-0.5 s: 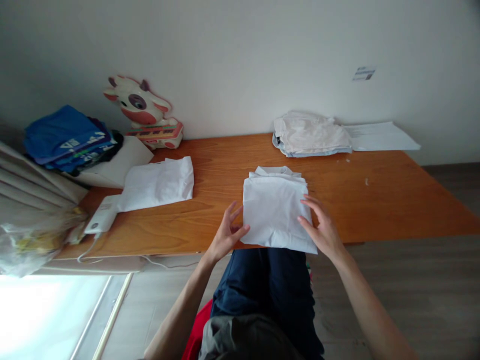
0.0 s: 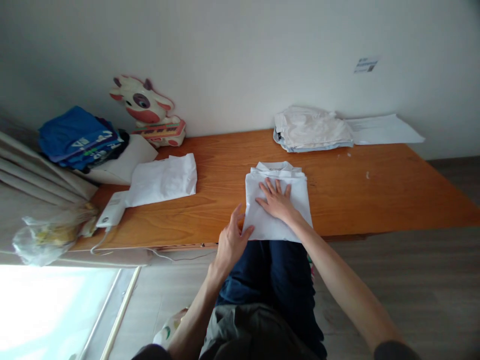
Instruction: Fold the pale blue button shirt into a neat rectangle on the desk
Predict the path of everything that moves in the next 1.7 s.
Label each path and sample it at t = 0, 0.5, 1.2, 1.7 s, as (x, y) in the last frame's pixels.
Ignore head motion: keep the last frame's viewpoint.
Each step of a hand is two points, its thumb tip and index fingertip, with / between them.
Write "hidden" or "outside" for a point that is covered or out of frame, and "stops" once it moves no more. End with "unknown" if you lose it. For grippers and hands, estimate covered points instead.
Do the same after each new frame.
left hand: (252, 228)/(241, 206) (268, 214)/(272, 196) (271, 215)/(275, 203) (274, 204)/(270, 188)
right hand: (257, 199)/(260, 184) (265, 199)/(262, 184) (273, 192)/(273, 180) (284, 190)/(288, 177)

